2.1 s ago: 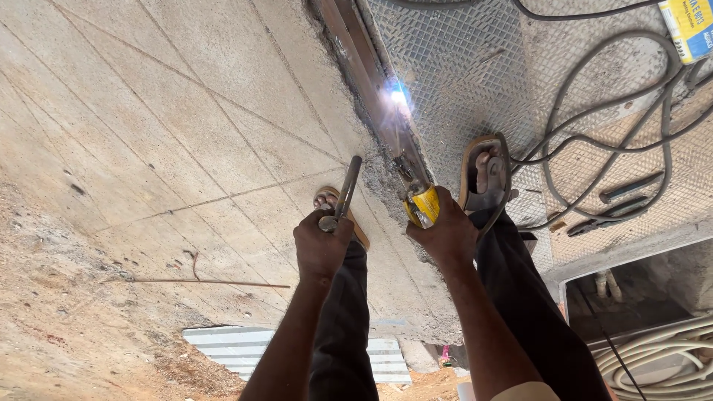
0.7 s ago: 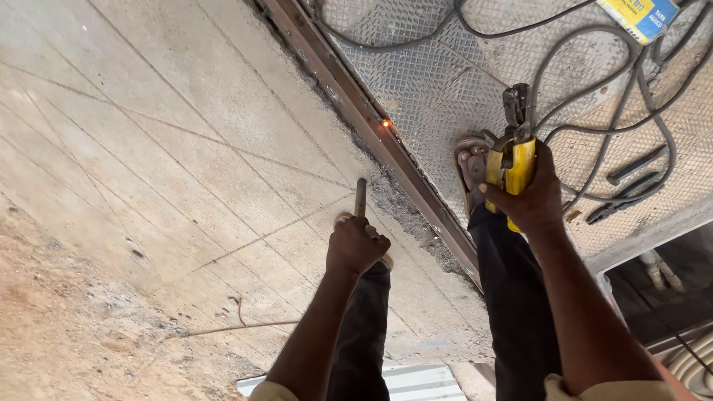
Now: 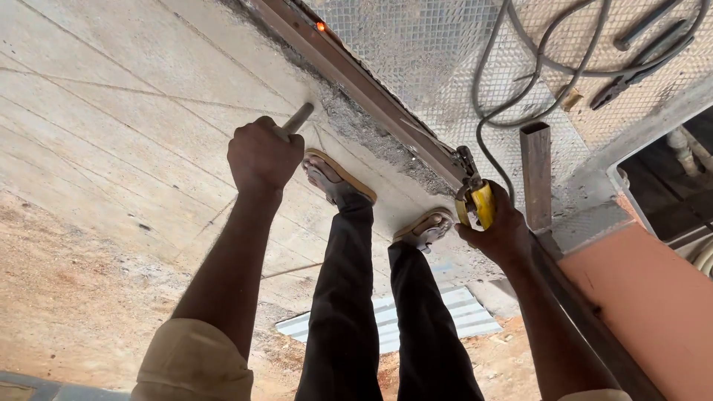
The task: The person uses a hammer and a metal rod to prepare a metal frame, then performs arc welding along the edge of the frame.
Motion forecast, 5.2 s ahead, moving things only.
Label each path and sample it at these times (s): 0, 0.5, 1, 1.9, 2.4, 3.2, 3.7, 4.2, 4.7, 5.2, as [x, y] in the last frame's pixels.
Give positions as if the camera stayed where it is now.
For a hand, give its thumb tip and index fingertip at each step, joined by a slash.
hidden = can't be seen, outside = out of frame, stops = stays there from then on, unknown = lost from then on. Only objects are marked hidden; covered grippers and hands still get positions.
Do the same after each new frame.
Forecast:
metal-handled hammer: [290, 126] [287, 148] [370, 225] stops
yellow welding electrode holder: [478, 199] [514, 258] [490, 266] [432, 253] [405, 228] [403, 223] [408, 222] [423, 215] [422, 212] [418, 215]
left hand: [289, 137]/[276, 143] [290, 167]/[278, 170] [361, 255]/[355, 238] [379, 255]/[374, 253] [380, 264]/[376, 263] stops
right hand: [459, 227]/[488, 181] [487, 276]/[514, 239] [463, 279]/[487, 251] [434, 269]/[460, 235] [425, 245]/[439, 201] [425, 239]/[436, 196] [430, 239]/[442, 194] [439, 232]/[456, 191] [441, 230]/[456, 188] [437, 233]/[450, 190]

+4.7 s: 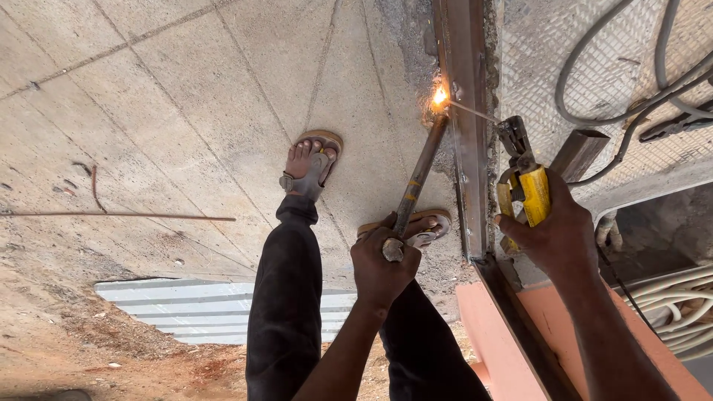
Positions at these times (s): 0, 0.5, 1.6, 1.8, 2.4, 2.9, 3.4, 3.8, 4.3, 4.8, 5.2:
metal-handled hammer: [412, 192] [413, 193] [413, 192] [413, 191] [420, 204] [435, 212] [443, 154] [460, 146] [443, 221] [394, 206] [375, 206]
yellow welding electrode holder: [528, 185] [522, 188] [521, 182] [521, 183] [675, 9] [673, 32] [673, 32] [673, 32] [673, 32] [663, 152] [530, 172]
left hand: [407, 244]/[400, 247] [407, 244]/[401, 245] [406, 243]/[401, 244] [407, 243]/[402, 245] [404, 244]/[399, 234] [381, 214]/[366, 201] [359, 209]/[343, 205] [340, 212]/[339, 213] [436, 250]/[435, 220] [393, 252]/[392, 233] [376, 249]/[370, 239]
right hand: [502, 221]/[541, 171] [494, 224]/[534, 171] [497, 221]/[534, 164] [497, 221]/[534, 166] [677, 59]/[698, 7] [445, 233]/[445, 211] [444, 173]/[464, 173] [449, 174]/[467, 177] [611, 97]/[653, 77] [634, 194]/[665, 144] [524, 234]/[563, 158]

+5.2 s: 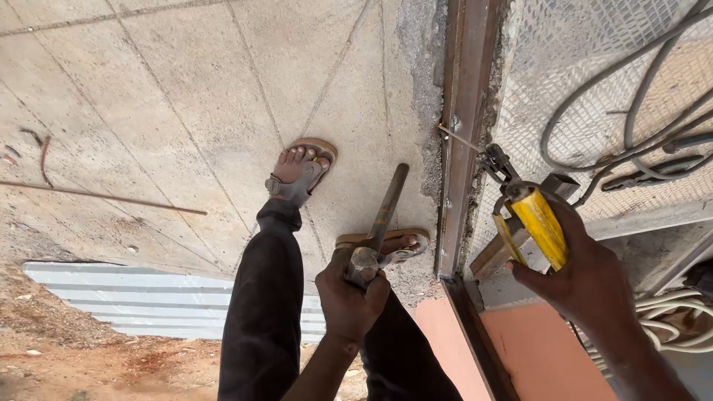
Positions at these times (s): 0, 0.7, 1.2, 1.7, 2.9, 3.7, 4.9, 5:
yellow welding electrode holder: [530, 217] [507, 210] [510, 208] [505, 206] [478, 226] [499, 216] [519, 215] [520, 217]
left hand: [376, 272]/[371, 262] [373, 270]/[375, 246] stops
right hand: [513, 271]/[554, 205] [504, 267]/[540, 197] [501, 263]/[542, 193] [506, 265]/[543, 192] [479, 280]/[516, 213] [488, 271]/[531, 209] [496, 261]/[539, 216] [496, 263]/[538, 217]

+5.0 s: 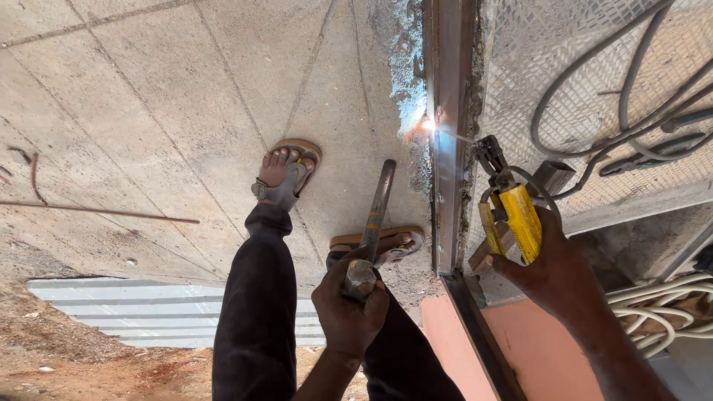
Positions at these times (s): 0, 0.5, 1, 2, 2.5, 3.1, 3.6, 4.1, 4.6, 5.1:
yellow welding electrode holder: [511, 213] [520, 231] [470, 230] [469, 226] stops
right hand: [491, 260]/[531, 210] [496, 269]/[532, 232] [479, 250]/[497, 231] [486, 242]/[500, 232] [487, 241]/[502, 229] [488, 238]/[503, 227] stops

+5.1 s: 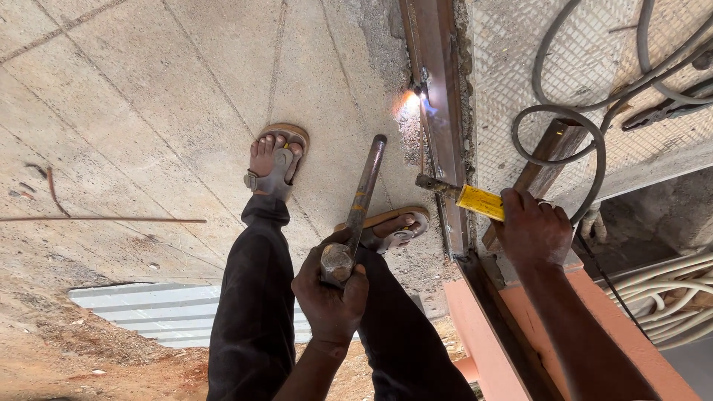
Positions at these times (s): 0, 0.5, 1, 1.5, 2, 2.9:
right hand: [498, 218]/[512, 198] [496, 215]/[510, 195] [477, 221]/[503, 205] stops

